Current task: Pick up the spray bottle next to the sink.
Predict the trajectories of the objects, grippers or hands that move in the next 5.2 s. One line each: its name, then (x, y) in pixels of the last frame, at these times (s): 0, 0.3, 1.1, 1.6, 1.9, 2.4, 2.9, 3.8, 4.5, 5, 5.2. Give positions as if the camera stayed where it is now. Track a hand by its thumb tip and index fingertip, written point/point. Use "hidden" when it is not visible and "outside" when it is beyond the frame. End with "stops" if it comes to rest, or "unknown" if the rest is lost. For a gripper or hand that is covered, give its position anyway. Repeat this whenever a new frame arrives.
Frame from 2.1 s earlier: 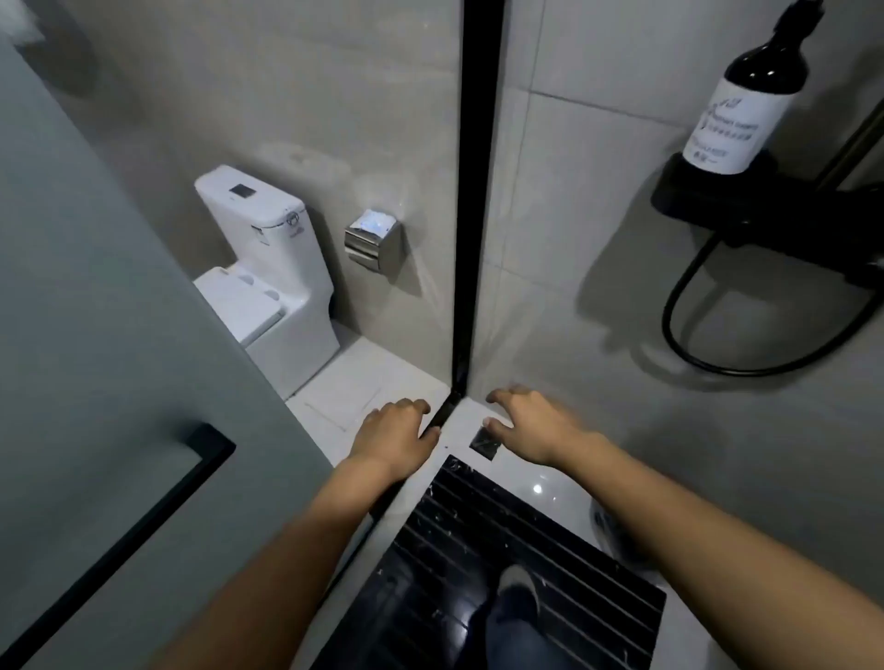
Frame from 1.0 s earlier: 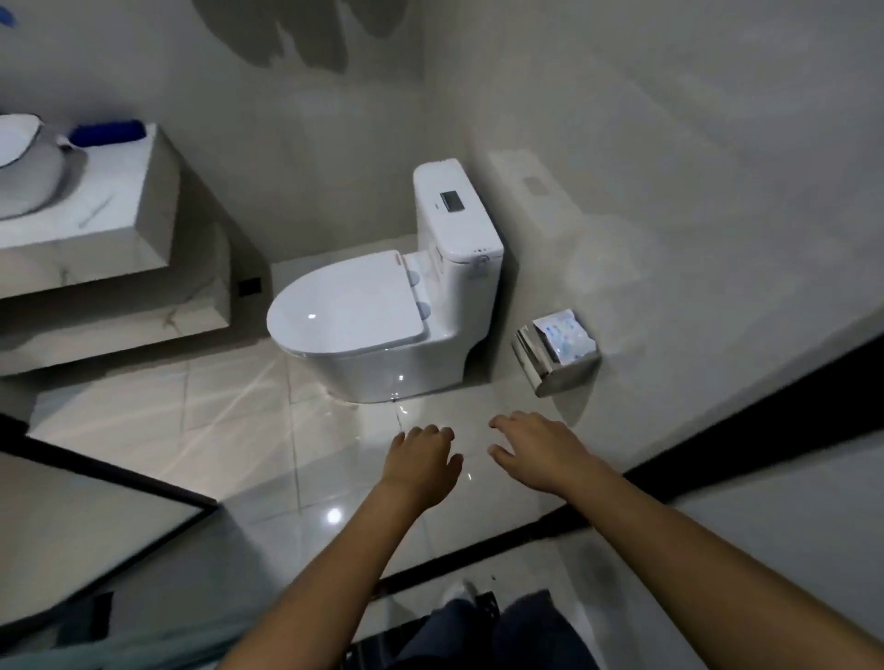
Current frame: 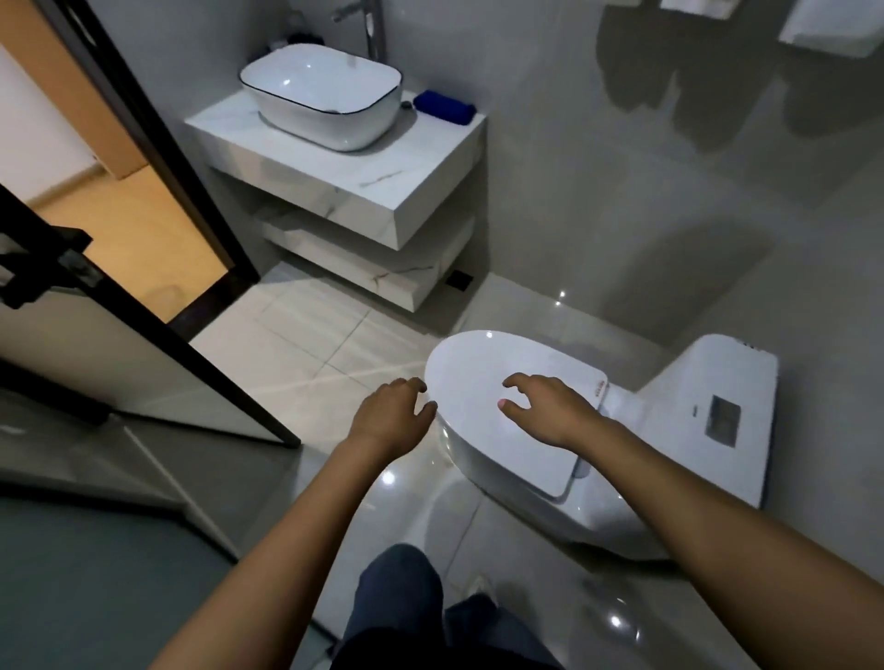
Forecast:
left hand: (433, 399)/(422, 382) (370, 331)/(360, 323) (282, 174)/(278, 176) (259, 103)/(255, 108) (252, 84)/(251, 90) (241, 33)/(245, 38) outside outside outside outside outside
right hand: (501, 397)/(505, 379) (433, 326)/(438, 316) (323, 172)/(332, 171) (291, 103)/(298, 106) (282, 85)/(291, 89) (270, 44)/(282, 48) outside outside outside outside outside

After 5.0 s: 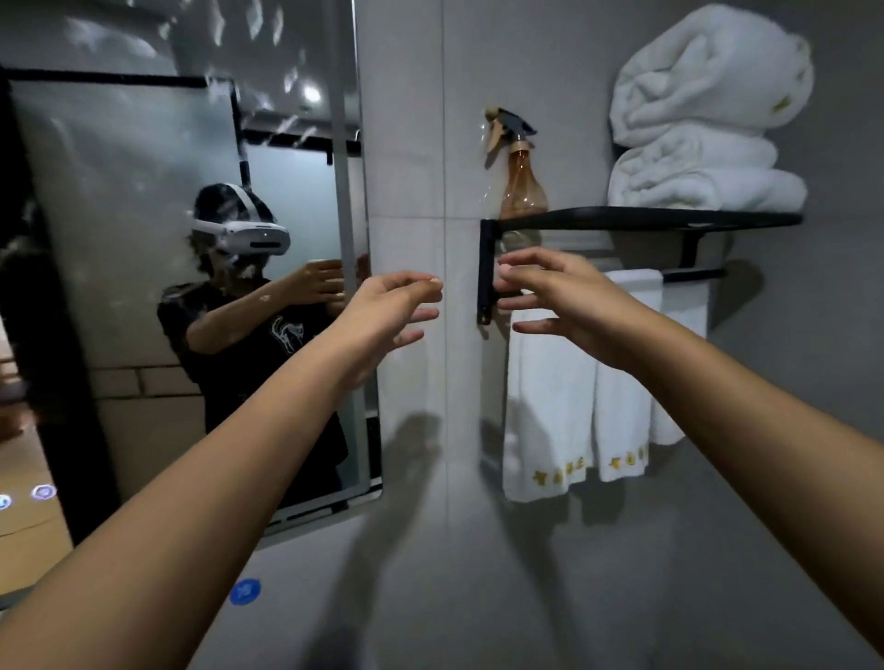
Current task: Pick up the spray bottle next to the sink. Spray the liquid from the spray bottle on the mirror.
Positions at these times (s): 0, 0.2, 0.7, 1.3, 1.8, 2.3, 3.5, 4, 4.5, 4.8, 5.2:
orange spray bottle: (521, 173) (521, 173) (521, 173) (521, 173) (521, 173) (526, 173) (320, 240) (204, 420) (177, 597) outside outside
left hand: (440, 280)/(443, 283) (479, 262)/(479, 263) (523, 177)/(522, 177) (528, 141)/(528, 147) (532, 157)/(526, 165) (535, 178)/(526, 174) (349, 278)/(344, 271) (229, 461)/(217, 441) (204, 642)/(176, 617) outside (66, 650)/(83, 628)
right hand: (499, 268)/(492, 263) (531, 245)/(522, 243) (586, 143)/(562, 153) (570, 126)/(558, 134) (539, 142)/(532, 155) (528, 151)/(523, 160) (295, 193)/(308, 207) (169, 390)/(168, 388) (139, 565)/(144, 559) (128, 649)/(123, 641) outside/(135, 657)

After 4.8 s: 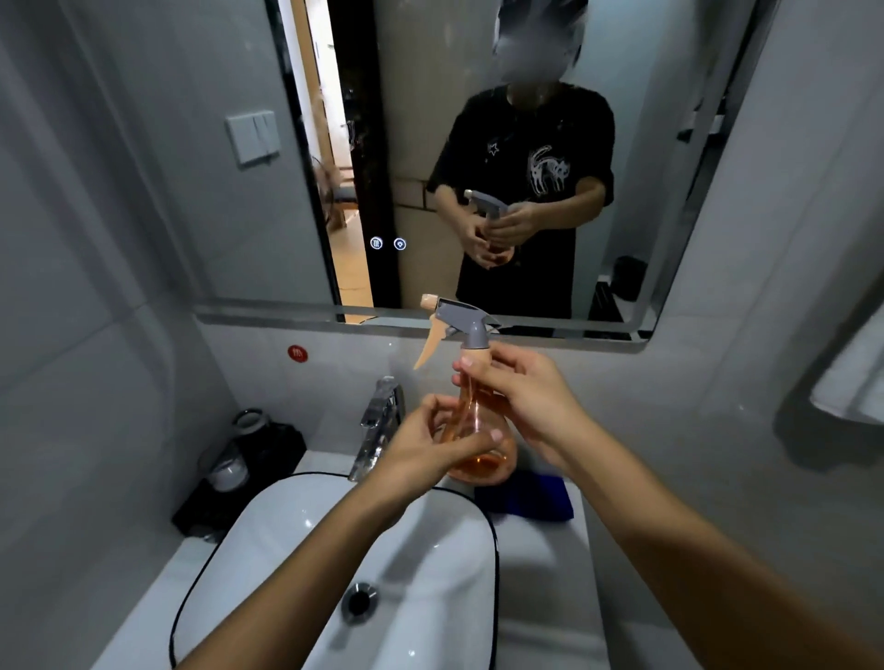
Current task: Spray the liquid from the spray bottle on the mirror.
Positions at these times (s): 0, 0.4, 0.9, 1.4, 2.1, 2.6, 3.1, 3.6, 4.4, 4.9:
orange spray bottle: (478, 398) (486, 416) (486, 415) (485, 417) (477, 420) (471, 427) (491, 378) (527, 258) (643, 50) outside
left hand: (496, 438)/(473, 411) (435, 345)/(435, 338) (430, 317)/(433, 304) (429, 316)/(433, 299) (421, 313)/(429, 305) (417, 317)/(423, 307) (445, 347)/(445, 330) (532, 333)/(533, 292) (663, 132)/(653, 102) (698, 66)/(689, 41)
right hand: (465, 363)/(458, 358) (467, 381)/(466, 371) (463, 382)/(464, 364) (462, 382)/(462, 365) (453, 387)/(456, 372) (453, 392)/(453, 375) (474, 342)/(481, 330) (507, 203)/(520, 197) outside outside

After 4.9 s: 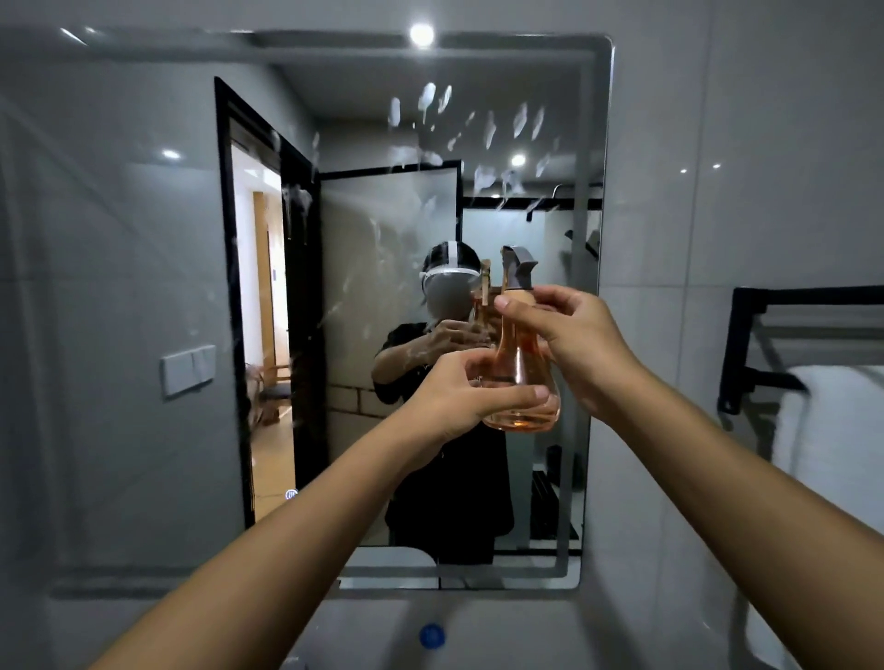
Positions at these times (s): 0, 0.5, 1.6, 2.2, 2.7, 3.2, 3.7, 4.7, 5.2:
orange spray bottle: (519, 345) (517, 311) (532, 261) (517, 257) (480, 256) (455, 243) (383, 229) (234, 232) (185, 240)
left hand: (540, 398)/(534, 374) (546, 372)/(528, 340) (568, 322)/(524, 281) (558, 316)/(515, 284) (522, 320)/(498, 291) (482, 293)/(480, 271) (391, 255)/(400, 246) (215, 258)/(239, 251) (157, 269)/(180, 259)
right hand: (495, 303)/(509, 294) (482, 262)/(514, 253) (490, 174)/(498, 189) (467, 167)/(484, 185) (427, 176)/(437, 192) (405, 144)/(422, 170) (346, 150)/(357, 168) (210, 157)/(215, 169) (161, 155)/(176, 176)

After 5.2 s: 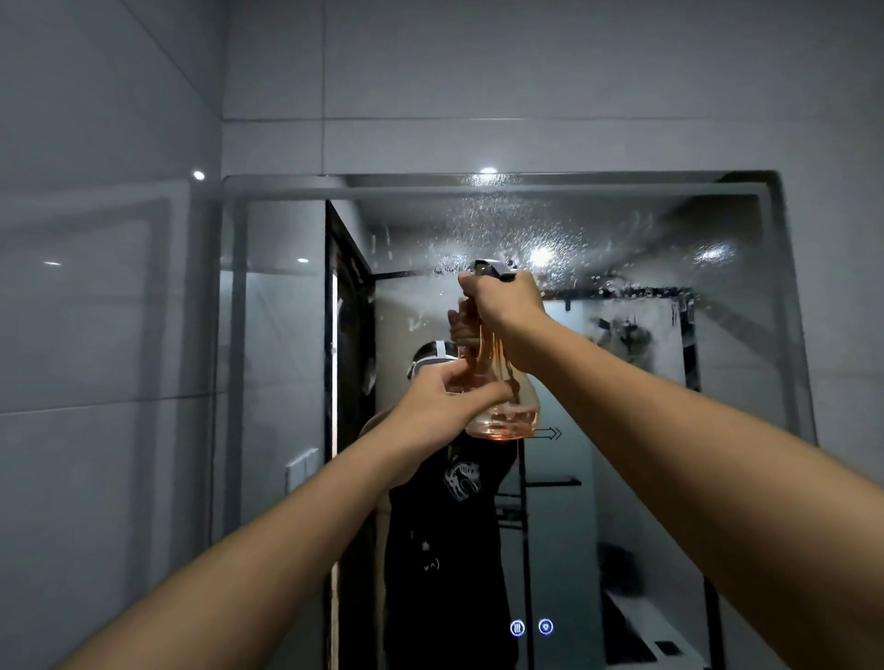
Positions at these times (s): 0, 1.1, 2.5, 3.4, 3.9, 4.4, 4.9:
orange spray bottle: (496, 355) (397, 359) (302, 385) (315, 458) (345, 466) (390, 472) (431, 473)
left hand: (511, 387)/(513, 375) (404, 386)/(407, 383) (308, 412)/(305, 405) (321, 496)/(322, 481) (348, 508)/(352, 491) (394, 510)/(397, 492) (438, 509)/(440, 490)
right hand: (456, 279)/(459, 296) (363, 293)/(366, 300) (265, 290)/(295, 307) (271, 360)/(289, 380) (327, 384)/(320, 399) (346, 367)/(366, 385) (401, 379)/(401, 397)

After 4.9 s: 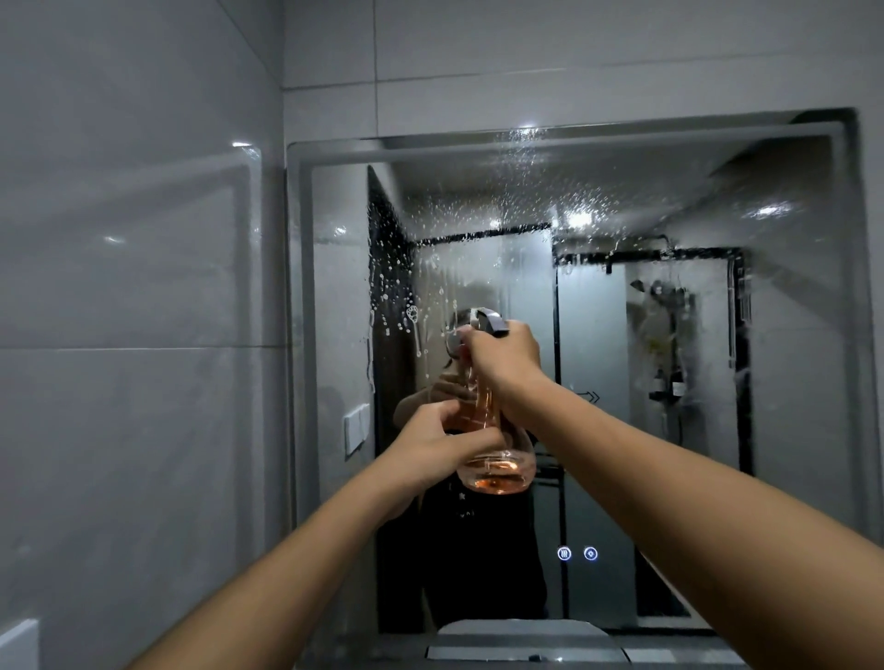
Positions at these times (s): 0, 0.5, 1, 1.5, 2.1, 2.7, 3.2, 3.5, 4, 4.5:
orange spray bottle: (495, 407) (529, 404) (576, 406) (612, 412) (666, 408) (717, 406) (757, 407) (785, 408) (840, 408) outside
left hand: (504, 435)/(504, 420) (540, 433)/(538, 417) (587, 435)/(582, 421) (632, 447)/(620, 431) (687, 442)/(676, 424) (742, 440)/(725, 421) (784, 441)/(770, 426) (809, 441)/(796, 428) (870, 439)/(847, 427) outside
right hand: (464, 326)/(463, 343) (498, 327)/(496, 337) (538, 319)/(543, 340) (582, 338)/(577, 353) (617, 324)/(622, 345) (668, 314)/(658, 343) (705, 329)/(706, 347) (730, 322)/(732, 344) (781, 327)/(769, 345) (843, 314)/(839, 335)

